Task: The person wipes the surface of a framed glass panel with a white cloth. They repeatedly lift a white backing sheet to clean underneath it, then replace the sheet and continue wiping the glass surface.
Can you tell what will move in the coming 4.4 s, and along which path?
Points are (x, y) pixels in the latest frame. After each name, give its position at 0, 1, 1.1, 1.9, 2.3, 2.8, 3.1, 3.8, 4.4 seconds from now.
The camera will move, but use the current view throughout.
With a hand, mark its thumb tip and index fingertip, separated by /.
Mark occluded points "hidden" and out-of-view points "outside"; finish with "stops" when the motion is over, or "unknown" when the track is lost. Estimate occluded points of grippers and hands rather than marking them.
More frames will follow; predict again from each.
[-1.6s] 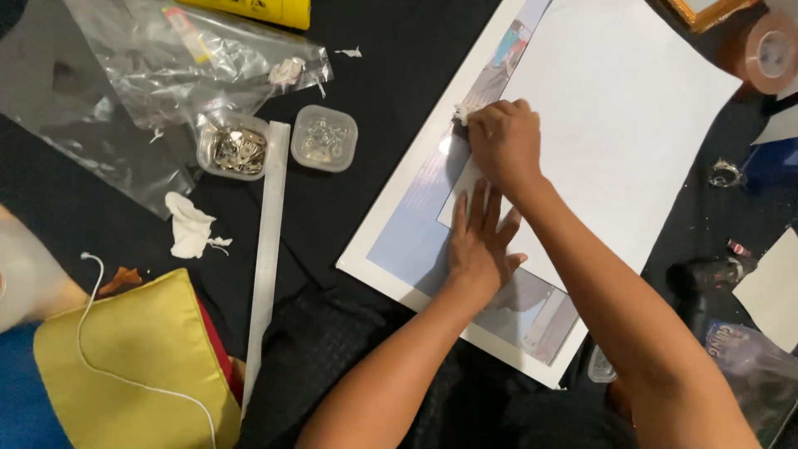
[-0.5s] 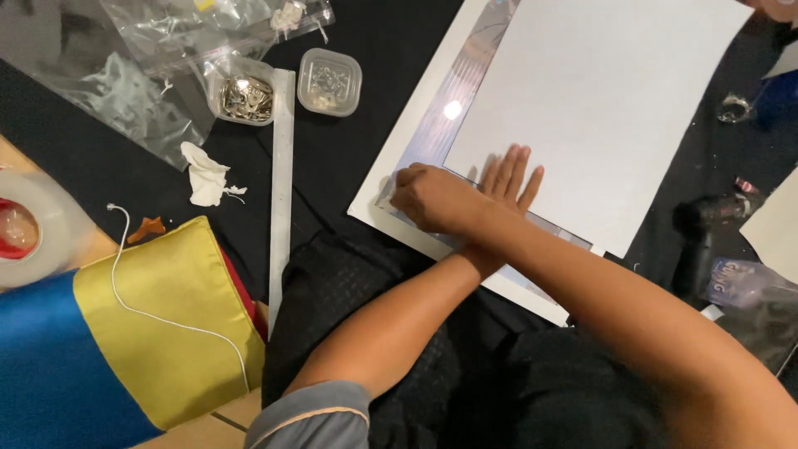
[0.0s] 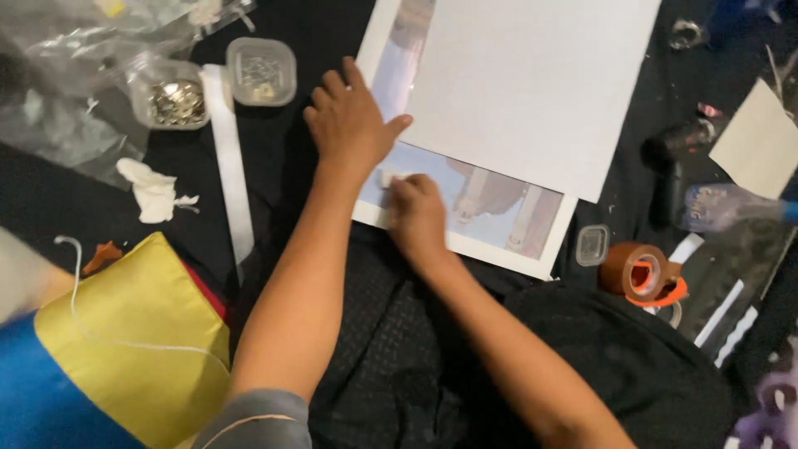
small crumpled white wiping cloth: (390, 181) (501, 195) (540, 215) (469, 182) (473, 194) (506, 200) (493, 202) (534, 182) (563, 184)
large white backing sheet: (530, 69) (530, 69) (530, 69) (534, 81) (539, 64) (540, 31) (547, 23) (549, 12) (545, 16)
left hand: (406, 115)/(342, 61) (406, 120)/(364, 51) (403, 116)/(360, 47) (447, 130)/(424, 58) (451, 131)/(431, 63) (485, 153)/(467, 87) (482, 148)/(446, 64) (474, 121)/(411, 50) (440, 104)/(413, 55)
right hand: (397, 198)/(393, 185) (490, 218)/(491, 204) (537, 223)/(533, 218) (472, 204)/(467, 187) (476, 209)/(471, 206) (479, 237)/(493, 207) (484, 224)/(488, 202) (530, 186)/(554, 165) (557, 185)/(572, 174)

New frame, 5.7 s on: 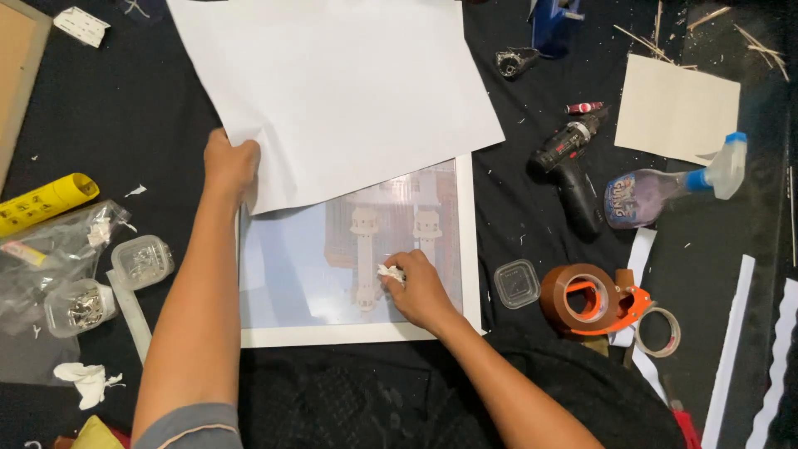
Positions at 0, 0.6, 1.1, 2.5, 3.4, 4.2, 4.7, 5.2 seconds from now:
small crumpled white wiping cloth: (390, 272) (390, 274) (393, 266) (442, 202) (311, 209) (262, 258) (339, 228) (413, 275)
large white backing sheet: (343, 81) (354, 65) (355, 83) (334, 105) (341, 141) (343, 149) (336, 147) (339, 139)
left hand: (252, 149)/(236, 134) (346, 141)/(330, 113) (348, 179)/(327, 139) (244, 184)/(258, 163) (239, 186)/(248, 165) (244, 190)/(255, 170) (237, 185)/(248, 165) (246, 181)/(257, 162)
right hand: (386, 281)/(388, 269) (387, 281)/(390, 270) (388, 275)/(394, 261) (446, 208)/(445, 210) (317, 218)/(312, 213) (283, 261)/(265, 255) (345, 236)/(348, 240) (428, 288)/(423, 278)

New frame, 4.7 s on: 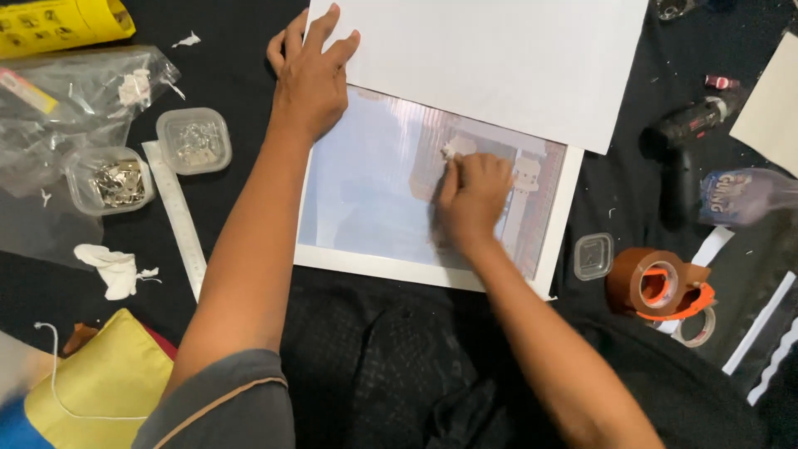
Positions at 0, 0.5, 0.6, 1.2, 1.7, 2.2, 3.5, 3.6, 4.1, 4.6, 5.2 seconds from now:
small crumpled white wiping cloth: (449, 153) (506, 226) (507, 225) (509, 252) (571, 193) (588, 178) (562, 159) (543, 177) (535, 145) (480, 229) (452, 251)
large white backing sheet: (480, 50) (486, 40) (488, 28) (571, 28) stops
left hand: (336, 64)/(357, 42) (347, 63)/(365, 40) (348, 70)/(364, 38) (515, 274)/(522, 255) (565, 196)/(559, 195) (595, 174)/(587, 162) (553, 163)/(541, 170) (534, 192)/(521, 193) (528, 150)/(517, 156) (475, 235)/(460, 238) (447, 259)/(434, 264)
right hand: (453, 165)/(456, 170) (520, 244)/(516, 231) (520, 259)/(515, 229) (538, 247)/(528, 222) (549, 239)/(548, 212) (566, 243)/(563, 221) (567, 247)/(555, 242) (568, 250)/(557, 243) (563, 250)/(550, 241) (568, 258)/(554, 243) (555, 257)/(543, 235)

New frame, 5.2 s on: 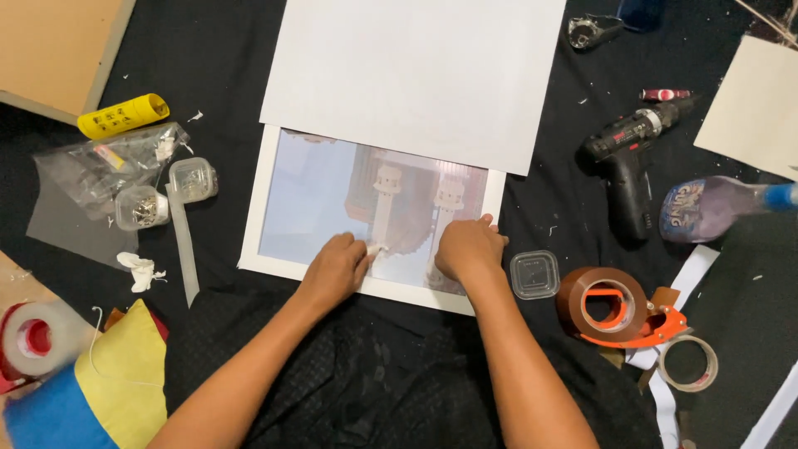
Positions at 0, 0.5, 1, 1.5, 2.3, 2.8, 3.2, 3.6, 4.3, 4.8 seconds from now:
small crumpled white wiping cloth: (375, 251) (338, 239) (328, 151) (387, 246) (446, 206) (447, 206) (456, 202) (460, 195) (481, 6) (484, 37)
large white backing sheet: (414, 65) (414, 65) (414, 65) (414, 65) (354, 101) (346, 83) (336, 61) (341, 60) (322, 31) (322, 39)
left hand: (370, 258)/(358, 262) (333, 252)/(321, 256) (331, 166)/(319, 174) (389, 250)/(384, 254) (401, 176)/(393, 138) (387, 179)/(378, 122) (381, 180)/(355, 132) (349, 192)/(335, 145) (341, 171)/(327, 126) (342, 178)/(327, 134)
right hand: (463, 253)/(465, 237) (459, 257)/(464, 235) (460, 256)/(465, 235) (391, 280)/(382, 242) (451, 216)/(457, 207) (455, 216)/(458, 205) (455, 213)/(457, 202) (458, 217)/(455, 204) (483, 4)/(490, 6) (489, 42)/(485, 50)

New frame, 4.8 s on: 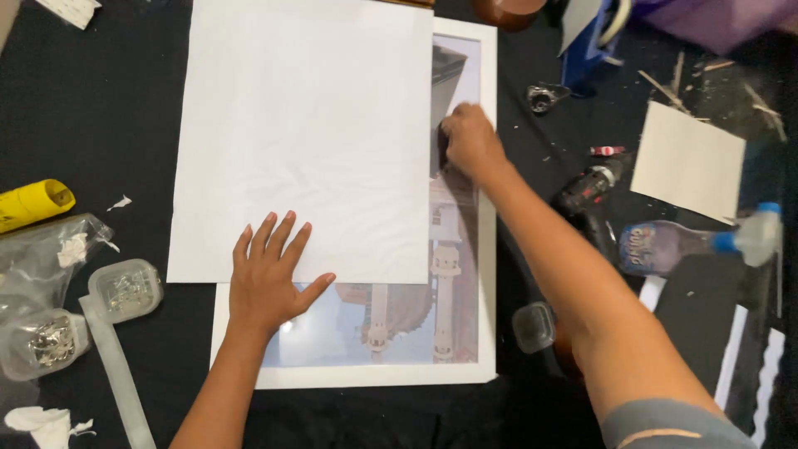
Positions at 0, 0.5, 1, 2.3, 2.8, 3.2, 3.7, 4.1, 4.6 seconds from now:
small crumpled white wiping cloth: (445, 125) (453, 244) (469, 39) (430, 63) (438, 244) (446, 43) (448, 232) (455, 45) (456, 288)
large white backing sheet: (305, 135) (313, 174) (307, 120) (280, 152) (277, 161) (292, 157) (284, 164) (297, 148) (306, 166)
left hand: (334, 274)/(309, 228) (426, 324)/(394, 263) (432, 314)/(408, 257) (422, 327)/(407, 267) (423, 328)/(407, 267) (432, 322)/(413, 262) (428, 321)/(417, 266) stops
right hand: (451, 130)/(447, 135) (454, 252)/(454, 251) (475, 40)/(475, 39) (433, 61)/(438, 73) (450, 249)/(444, 242) (457, 42)/(454, 40) (457, 240)/(452, 231) (461, 45)/(456, 43) (461, 295)/(462, 290)

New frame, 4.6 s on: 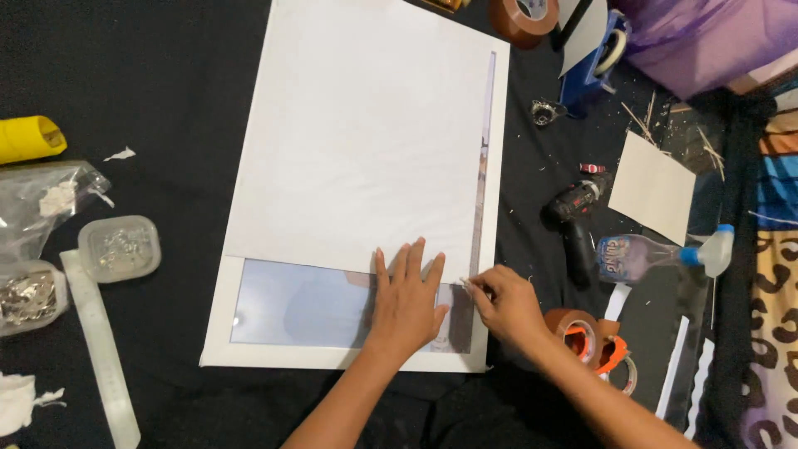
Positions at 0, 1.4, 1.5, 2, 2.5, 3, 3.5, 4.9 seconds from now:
small crumpled white wiping cloth: (469, 284) (540, 276) (538, 276) (462, 243) (332, 96) (298, 136) (304, 97) (276, 117)
large white backing sheet: (368, 137) (470, 152) (468, 155) (459, 148) (451, 134) (453, 128) (436, 130) (429, 128)
left hand: (443, 308)/(439, 258) (421, 269)/(382, 225) (419, 268)/(380, 229) (420, 274)/(381, 231) (414, 275)/(374, 227) (409, 270)/(373, 232) stops
right hand: (473, 291)/(474, 287) (547, 270)/(548, 267) (544, 270)/(546, 267) (467, 247)/(466, 238) (343, 88)/(338, 82) (315, 136)/(305, 124) (310, 88)/(303, 87) (277, 105)/(278, 104)

